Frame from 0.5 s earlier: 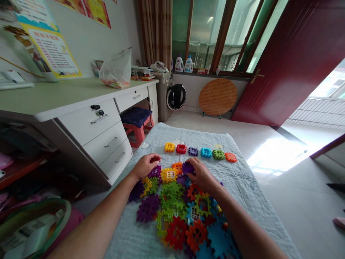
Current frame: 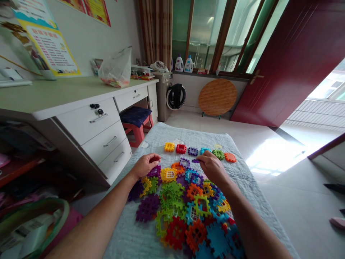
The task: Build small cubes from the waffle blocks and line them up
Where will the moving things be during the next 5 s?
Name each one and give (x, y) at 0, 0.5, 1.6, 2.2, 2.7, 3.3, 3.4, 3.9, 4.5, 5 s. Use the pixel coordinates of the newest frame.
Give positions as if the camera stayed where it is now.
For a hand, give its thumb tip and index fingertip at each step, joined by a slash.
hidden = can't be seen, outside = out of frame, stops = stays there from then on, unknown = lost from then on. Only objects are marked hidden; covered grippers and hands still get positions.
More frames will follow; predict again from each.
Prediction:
solid purple waffle block: (196, 160) hidden (204, 174) (205, 173) (200, 157) (191, 151) (191, 151) hidden hidden hidden
purple window waffle block: (184, 163) (184, 163) (208, 162) (205, 170) (200, 155) (191, 149) stops
orange window waffle block: (178, 169) (178, 169) (178, 169) (178, 169) (178, 169) (178, 169) (178, 169) (178, 169) (181, 168) (205, 169)

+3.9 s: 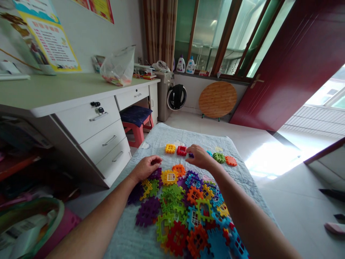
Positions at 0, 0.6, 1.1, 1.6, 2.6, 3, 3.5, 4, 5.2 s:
orange window waffle block: (179, 170) (183, 171) (207, 173) (208, 177) (209, 179) (209, 179) (209, 179) (208, 177) (214, 174)
orange window waffle block: (195, 195) (195, 195) (195, 195) (195, 195) (193, 188) (214, 174) (209, 175) (208, 174) (213, 172)
right hand: (187, 161)/(186, 153) (186, 178)/(184, 169) (207, 177)/(207, 174) (213, 175)/(208, 171) (192, 196)/(190, 181) (211, 177)/(209, 166) (207, 180)/(205, 168) (208, 180)/(204, 170) (212, 179)/(211, 170)

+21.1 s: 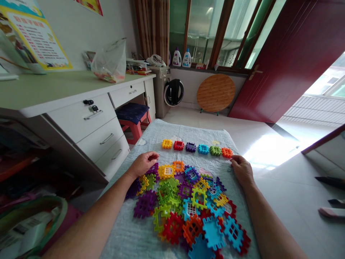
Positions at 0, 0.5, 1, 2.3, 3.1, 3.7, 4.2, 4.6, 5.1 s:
yellow window waffle block: (167, 171) (167, 171) (167, 171) (167, 171) (167, 171) (167, 171) (167, 171) (172, 168) (179, 164)
right hand: (231, 159)/(230, 157) (231, 160)/(230, 157) (231, 160)/(230, 157) (231, 160)/(230, 158) (231, 160)/(230, 158) (227, 157)/(226, 152) (169, 175)/(167, 165) (175, 167)/(174, 165) (179, 167)/(178, 161)

